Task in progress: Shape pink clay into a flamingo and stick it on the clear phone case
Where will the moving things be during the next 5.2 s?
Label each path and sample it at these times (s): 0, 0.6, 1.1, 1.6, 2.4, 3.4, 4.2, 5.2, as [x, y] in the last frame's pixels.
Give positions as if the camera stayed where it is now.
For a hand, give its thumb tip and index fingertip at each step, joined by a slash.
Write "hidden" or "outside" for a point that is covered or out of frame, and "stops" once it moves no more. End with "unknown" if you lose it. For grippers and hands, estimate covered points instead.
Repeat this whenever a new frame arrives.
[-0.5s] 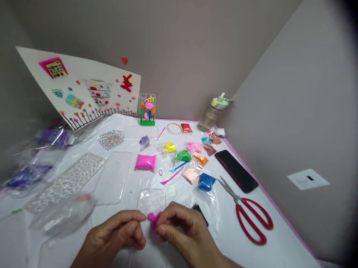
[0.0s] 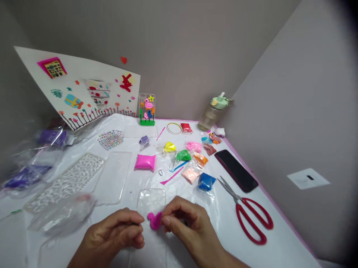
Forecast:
clear phone case: [149, 229] [149, 229] [149, 229] [147, 229] [152, 235] [150, 236] [148, 235] [145, 235]
left hand: [141, 224]/[137, 223] [134, 206]/[138, 207] [134, 212]/[139, 216] [133, 209]/[131, 229] [143, 225]/[137, 238] [141, 219]/[141, 220] [143, 218]/[142, 222] [141, 219]/[142, 219]
right hand: [161, 218]/[161, 225] [165, 215]/[165, 222] [164, 213]/[164, 220] [159, 227]/[155, 217] [154, 222]/[160, 217] [155, 237]/[161, 218] [157, 234]/[160, 219] [151, 237]/[156, 224]

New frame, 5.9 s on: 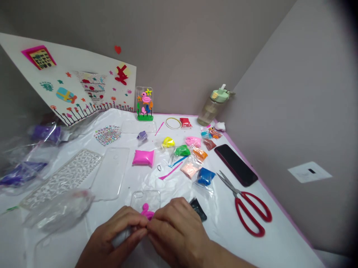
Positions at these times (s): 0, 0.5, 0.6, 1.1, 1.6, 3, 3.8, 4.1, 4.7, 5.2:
small piece of black clay: hidden hidden hidden [154, 252] [148, 234] hidden hidden hidden hidden hidden
left hand: [143, 230]/[148, 233] [145, 232]/[148, 242] [146, 232]/[149, 242] [142, 220]/[138, 232] [146, 232]/[150, 233] [136, 209]/[134, 209] [129, 210]/[129, 221] [131, 207]/[131, 203] [133, 209]/[131, 205] [138, 211]/[137, 213]
right hand: [152, 232]/[146, 226] [154, 234]/[149, 236] [157, 234]/[151, 238] [158, 255]/[159, 256] [148, 240]/[150, 238] [171, 198]/[174, 198] [177, 192]/[171, 191] [180, 188]/[184, 196] [176, 200]/[174, 205] [154, 222]/[157, 212]

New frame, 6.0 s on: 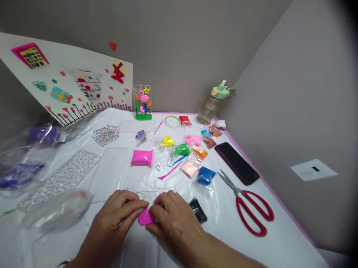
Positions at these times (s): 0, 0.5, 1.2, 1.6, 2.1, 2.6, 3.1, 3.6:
bag of black clay: [197, 210] [197, 210] [197, 210] [197, 210] [197, 210] [197, 210] [174, 230] [163, 240]
left hand: [142, 208]/[150, 207] [142, 208]/[149, 206] [139, 206]/[141, 198] [138, 217]/[142, 211] [148, 244]/[155, 236] [143, 241]/[150, 244] [144, 239]/[152, 239] [144, 238]/[152, 236]
right hand: [147, 222]/[153, 219] [147, 221]/[153, 219] [159, 210]/[159, 210] [173, 200]/[171, 207] [151, 248]/[151, 246] [187, 254]/[170, 202] [169, 251]/[162, 219] [151, 267]/[152, 233]

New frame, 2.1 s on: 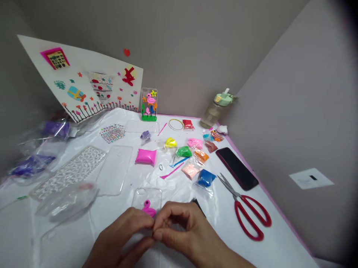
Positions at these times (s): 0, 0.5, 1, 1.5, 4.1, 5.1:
bag of black clay: [197, 205] [197, 205] [176, 224] [166, 232] [194, 226] [194, 226]
bag of orange clay: [201, 156] [201, 156] [201, 156] [201, 156] [174, 201] [162, 222]
left hand: [151, 236]/[158, 228] [147, 232]/[153, 235] [147, 231]/[155, 230] [147, 230]/[155, 229] unknown
right hand: [154, 237]/[155, 236] [186, 249]/[173, 199] [169, 244]/[164, 215] [153, 257]/[155, 227] [186, 203]/[178, 192] [173, 229]/[157, 220]

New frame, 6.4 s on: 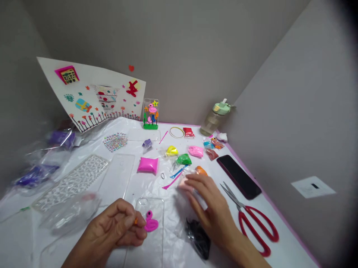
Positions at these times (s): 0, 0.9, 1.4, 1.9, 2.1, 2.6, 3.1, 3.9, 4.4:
small piece of orange clay: [135, 221] hidden hidden [137, 218] [138, 219] [141, 223] [144, 216] [147, 212] [147, 212]
left hand: [135, 210]/[133, 223] [131, 212]/[135, 219] [132, 213]/[129, 225] [140, 219]/[138, 221] [142, 221]/[136, 228] [142, 223]/[142, 227] [141, 218]/[143, 222] [144, 213]/[147, 217] [145, 212]/[146, 216]
right hand: [190, 195]/[183, 185] [166, 224]/[158, 224] [166, 224]/[157, 226] [162, 226]/[155, 228] [162, 225]/[155, 226] [160, 228]/[154, 227] [157, 229]/[154, 228] [156, 224]/[154, 220] [156, 224]/[154, 221]

